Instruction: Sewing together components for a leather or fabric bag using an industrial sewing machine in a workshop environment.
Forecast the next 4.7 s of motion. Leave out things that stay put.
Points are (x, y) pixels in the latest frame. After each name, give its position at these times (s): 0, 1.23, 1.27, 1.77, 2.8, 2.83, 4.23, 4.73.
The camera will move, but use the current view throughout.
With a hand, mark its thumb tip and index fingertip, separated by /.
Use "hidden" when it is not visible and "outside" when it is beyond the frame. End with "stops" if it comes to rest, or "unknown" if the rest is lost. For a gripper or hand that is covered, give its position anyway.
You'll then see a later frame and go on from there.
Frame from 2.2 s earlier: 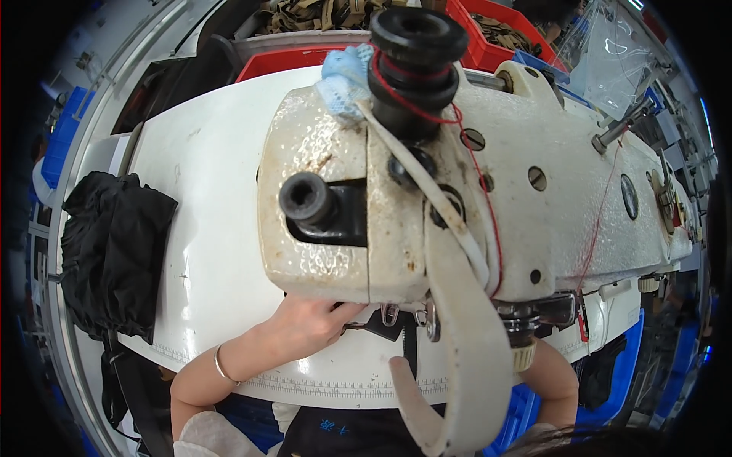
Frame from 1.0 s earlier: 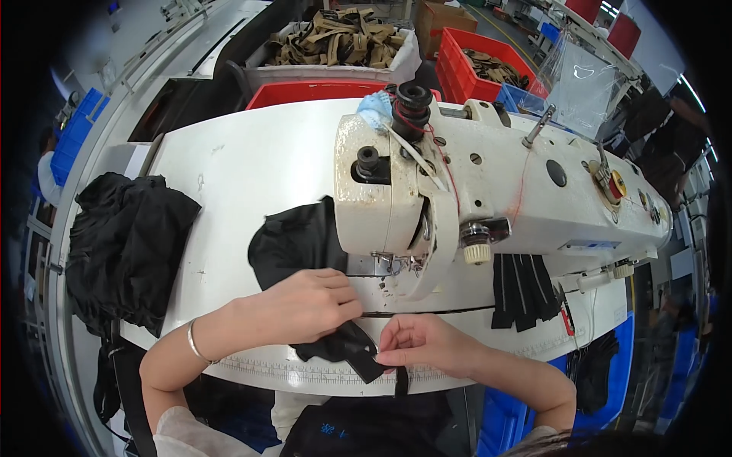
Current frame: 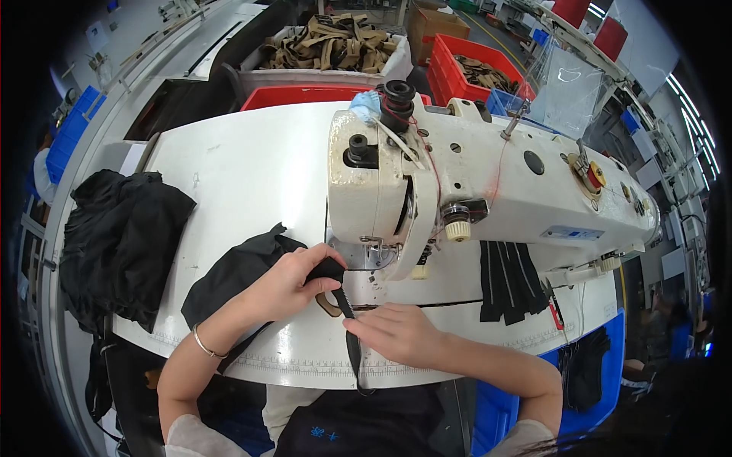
black fabric pouch with gray stripe and zipper: (242, 280) (271, 247) (271, 248) (281, 261) (280, 272) (278, 270) (266, 200) (263, 259)
left hand: (337, 282)/(339, 266) (249, 324)/(259, 297) (238, 317)/(248, 293) (216, 282)/(227, 268) (230, 248)/(231, 237) (241, 240)/(240, 228) (316, 243)/(332, 236) (328, 296)/(341, 279)
right hand: (366, 335)/(350, 323) (369, 394)/(338, 375) (361, 382)/(332, 364) (316, 284)/(302, 262) (324, 313)/(331, 305) (320, 309)/(327, 300) (362, 375)/(347, 343) (382, 306)/(363, 289)

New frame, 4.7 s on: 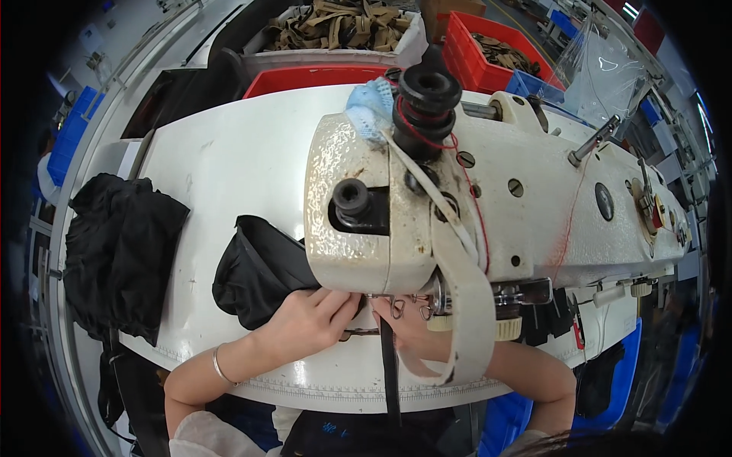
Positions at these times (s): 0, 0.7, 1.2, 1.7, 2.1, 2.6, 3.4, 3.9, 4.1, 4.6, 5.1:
black fabric pouch with gray stripe and zipper: (263, 272) (251, 267) (232, 279) (233, 291) (239, 299) (250, 294) (251, 274) (256, 265) (255, 264) (257, 267) (267, 263)
left hand: (336, 314)/(350, 297) (341, 323)/(354, 298) (339, 318)/(356, 296) (339, 321)/(357, 300) (348, 328)/(365, 306) (349, 330)/(368, 304) (349, 318)/(365, 303) (352, 319)/(366, 305) (354, 318)/(368, 305) (353, 322)/(366, 308) (353, 302)/(371, 284)
right hand: (395, 318)/(375, 301) (386, 343)/(381, 316) (380, 336)/(382, 316) (392, 330)/(394, 315) (389, 338)/(384, 320) (381, 343)/(377, 324) (388, 348)/(375, 316) (396, 340)/(380, 312) (389, 341)/(373, 312) (398, 317)/(382, 307) (441, 297)/(428, 289)

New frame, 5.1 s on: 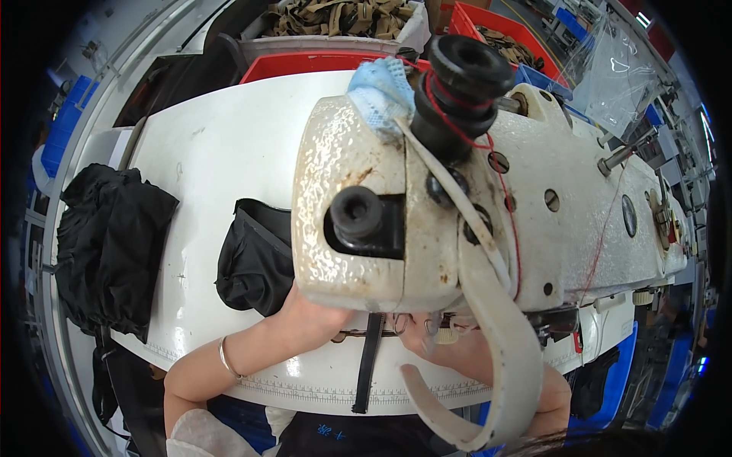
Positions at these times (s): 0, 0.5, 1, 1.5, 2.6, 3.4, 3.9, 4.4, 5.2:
black fabric pouch with gray stripe and zipper: (258, 258) (259, 251) (252, 264) (253, 262) (247, 323) (313, 316) (315, 320) (310, 299) (318, 325)
left hand: (349, 300)/(369, 281) (347, 303)/(354, 290) (353, 314)/(370, 293) (353, 310)/(363, 297) (350, 337)/(370, 321) (343, 409)/(350, 398) (339, 409)/(352, 397) (285, 355)/(299, 341) (356, 396)/(370, 379)
right hand: (441, 296)/(428, 287) (418, 310)/(396, 295) (397, 333)/(376, 322) (403, 319)/(370, 305) (394, 351)/(380, 337) (397, 392)/(383, 381) (396, 391)/(385, 382) (396, 391)/(384, 383) (405, 395)/(397, 380)

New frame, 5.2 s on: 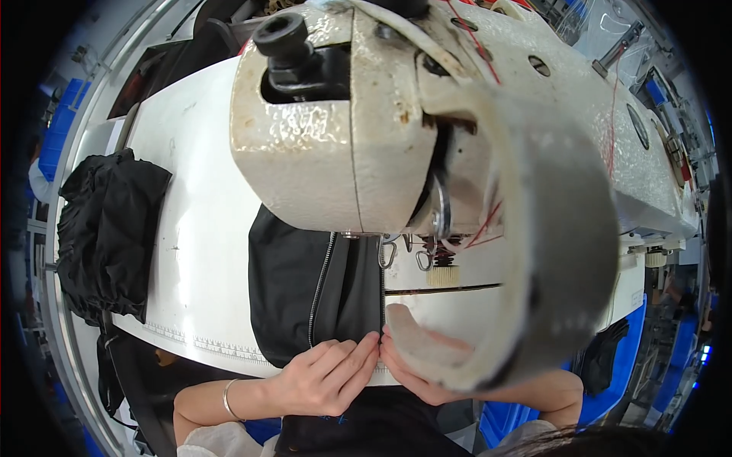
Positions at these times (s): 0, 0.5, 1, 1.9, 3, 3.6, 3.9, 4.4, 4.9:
black fabric pouch with gray stripe and zipper: (311, 288) (305, 291) (254, 207) hidden hidden hidden hidden hidden (258, 156)
left hand: (353, 366)/(367, 346) (347, 361)/(365, 340) (341, 289)/(360, 270) (340, 278)/(346, 272) (340, 286)/(359, 270) (329, 287)/(362, 264) (334, 286)/(367, 267) (336, 284)/(366, 264) (343, 257)/(352, 239)
right hand: (406, 363)/(397, 346) (407, 363)/(397, 346) (397, 292)/(397, 287) (405, 293)/(392, 271) (399, 282)/(398, 270) (402, 280)/(402, 273) (399, 276)/(402, 270) (399, 280)/(397, 270) (408, 275)/(390, 258)

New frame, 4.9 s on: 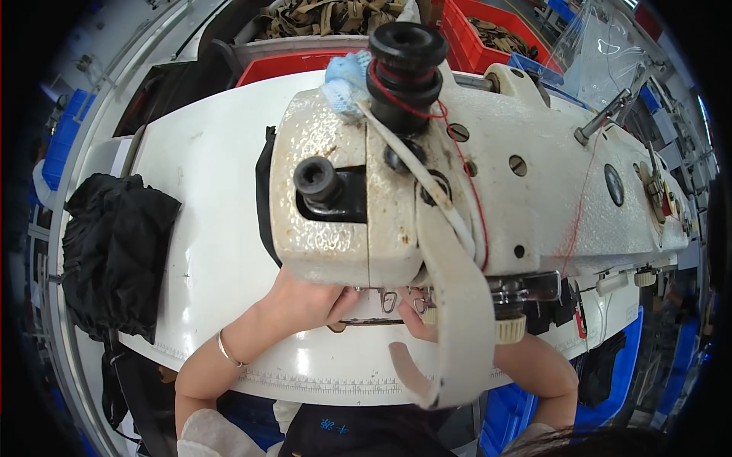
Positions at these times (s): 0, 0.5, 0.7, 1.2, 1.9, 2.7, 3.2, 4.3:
black fabric pouch with gray stripe and zipper: (267, 194) (290, 170) (271, 326) (307, 402) (556, 443) (526, 404) hidden hidden
left hand: (348, 290)/(355, 273) (324, 252)/(332, 233) (331, 344)/(327, 330) (287, 372)/(297, 367) (517, 413)/(566, 415) (532, 396)/(542, 393) (318, 396)/(309, 395) (132, 285)/(126, 276)
right hand: (407, 305)/(391, 289) (388, 304)/(379, 294) (360, 362)/(357, 341) (367, 411)/(364, 387) outside/(584, 455) (492, 387)/(504, 368) (548, 381)/(554, 372) (255, 33)/(245, 67)

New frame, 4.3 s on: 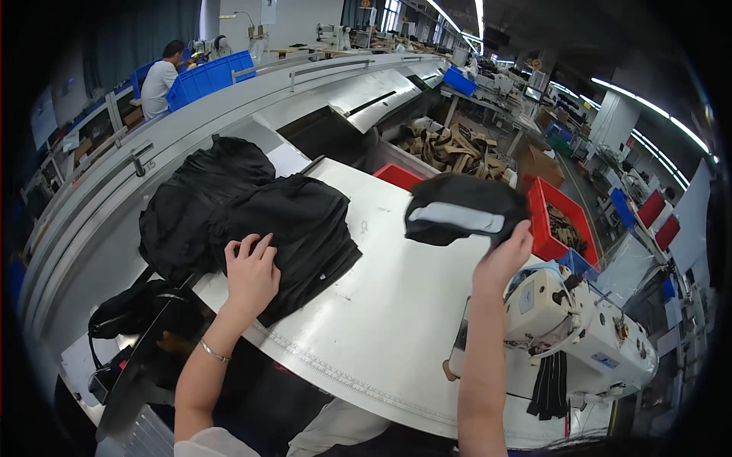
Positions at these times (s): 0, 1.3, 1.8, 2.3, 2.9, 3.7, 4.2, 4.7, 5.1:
black fabric pouch with white label: (467, 211) (394, 355) (420, 376) (423, 371) (432, 373) (451, 352) stops
black zipper strip: hidden hidden hidden hidden hidden hidden hidden (523, 392) (562, 442)
left hand: (271, 265)/(272, 254) (428, 320)/(428, 315) (453, 331)/(462, 319) (464, 325)/(472, 319) (467, 334)/(476, 330) (450, 321)/(461, 308) (515, 378)/(531, 369) (534, 362)/(534, 352) (542, 373)/(546, 359)
right hand: (515, 217)/(499, 224) (425, 361)/(422, 344) (427, 426)/(423, 397) (443, 417)/(439, 393) (446, 420)/(440, 395) (533, 353)/(536, 346) (543, 339)/(548, 332) (548, 357)/(552, 347) outside/(568, 441)

